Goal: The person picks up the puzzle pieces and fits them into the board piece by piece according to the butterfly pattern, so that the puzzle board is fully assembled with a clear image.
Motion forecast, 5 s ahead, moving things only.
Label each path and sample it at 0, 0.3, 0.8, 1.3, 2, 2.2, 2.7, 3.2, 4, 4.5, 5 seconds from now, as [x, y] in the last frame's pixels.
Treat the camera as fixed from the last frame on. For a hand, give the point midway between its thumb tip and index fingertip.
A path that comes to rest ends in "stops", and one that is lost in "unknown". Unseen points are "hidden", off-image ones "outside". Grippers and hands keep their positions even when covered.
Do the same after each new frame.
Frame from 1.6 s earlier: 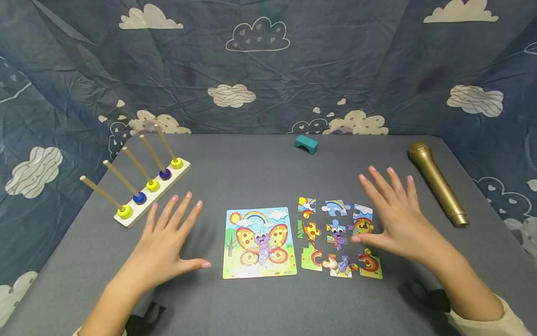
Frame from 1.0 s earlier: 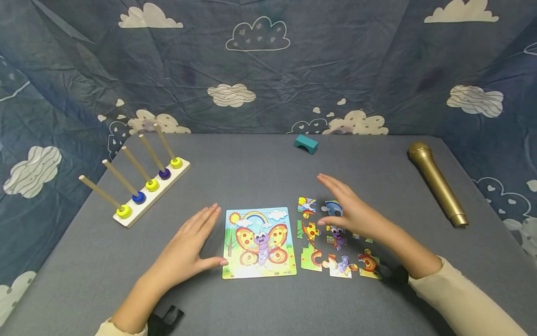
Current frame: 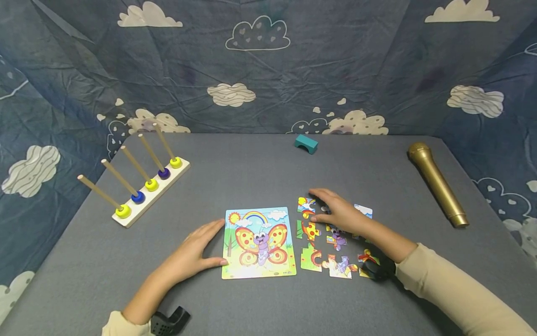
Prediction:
sun corner puzzle piece: [307, 205] [307, 205] [307, 205] [301, 200] [247, 229] [240, 223] [237, 219] stops
right hand: [316, 203] [314, 203] [314, 206] [309, 202] [255, 230] [251, 227] [247, 224] [282, 202] [343, 197] [344, 200] [343, 202]

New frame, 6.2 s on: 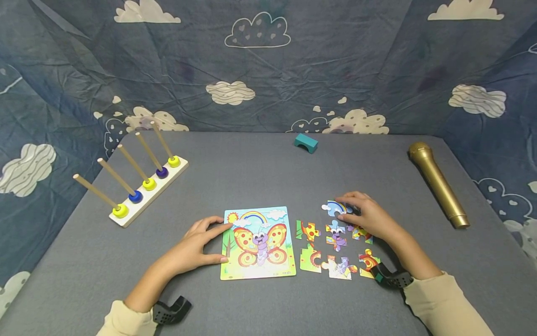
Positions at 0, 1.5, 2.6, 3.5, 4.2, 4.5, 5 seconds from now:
rainbow puzzle piece: [336, 207] [254, 224] [253, 221] [256, 216] stops
right hand: [343, 208] [265, 223] [262, 223] [360, 197] [367, 204] [366, 207] [366, 212]

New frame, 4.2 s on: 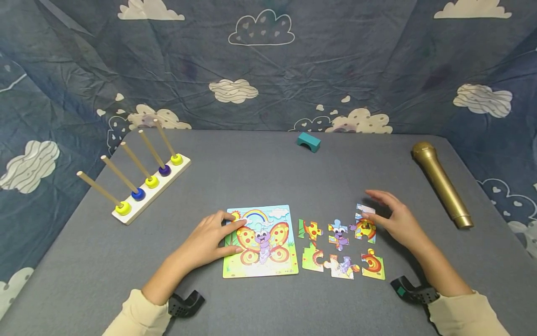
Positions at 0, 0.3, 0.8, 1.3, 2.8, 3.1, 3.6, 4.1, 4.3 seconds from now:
cloud and wing tip puzzle piece: [365, 212] [365, 212] [365, 212] [367, 215] [291, 215] [283, 218] [280, 217] stops
right hand: [370, 203] [369, 207] [369, 212] [371, 216] [299, 216] [288, 220] [285, 218] [284, 219] [288, 215]

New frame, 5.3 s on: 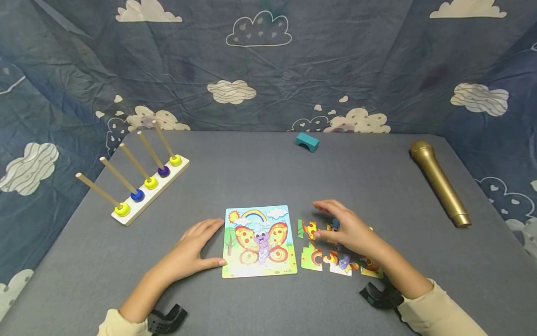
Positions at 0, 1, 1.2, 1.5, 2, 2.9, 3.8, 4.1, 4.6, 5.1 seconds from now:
tree and wing puzzle piece: [308, 229] [308, 229] [308, 229] [309, 228] [276, 231] [240, 238] stops
right hand: [320, 219] [318, 225] [317, 228] [317, 229] [286, 232] [251, 239] [271, 231] [317, 221] [348, 225] [345, 231]

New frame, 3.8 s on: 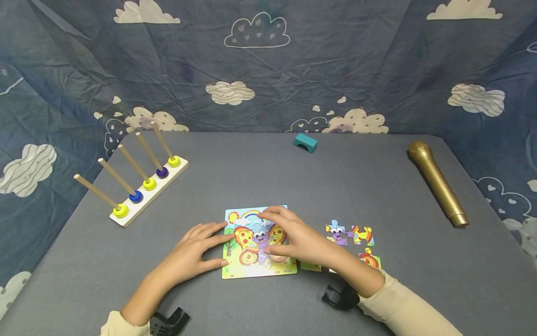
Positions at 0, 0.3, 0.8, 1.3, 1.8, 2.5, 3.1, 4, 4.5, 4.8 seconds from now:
butterfly face puzzle piece: [336, 232] [336, 232] [336, 232] [336, 232] [337, 234] [324, 234] [262, 241] stops
right hand: [269, 232] [316, 221] [347, 226] [344, 231] [342, 233] [329, 235] [272, 239] [263, 241] [279, 230] [328, 220]

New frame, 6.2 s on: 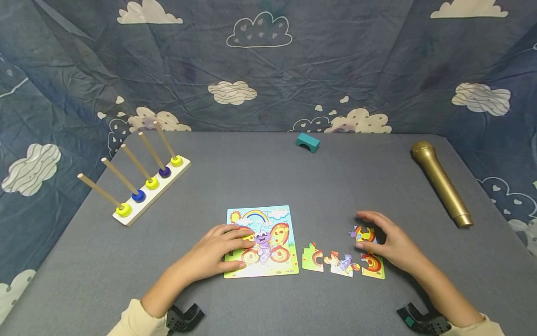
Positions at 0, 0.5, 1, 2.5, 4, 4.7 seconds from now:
yellow spotted wing puzzle piece: [364, 234] [364, 235] [361, 233] [279, 241] [283, 237] [283, 237]
right hand: [362, 229] [362, 234] [359, 231] [278, 240] [319, 251] [317, 255]

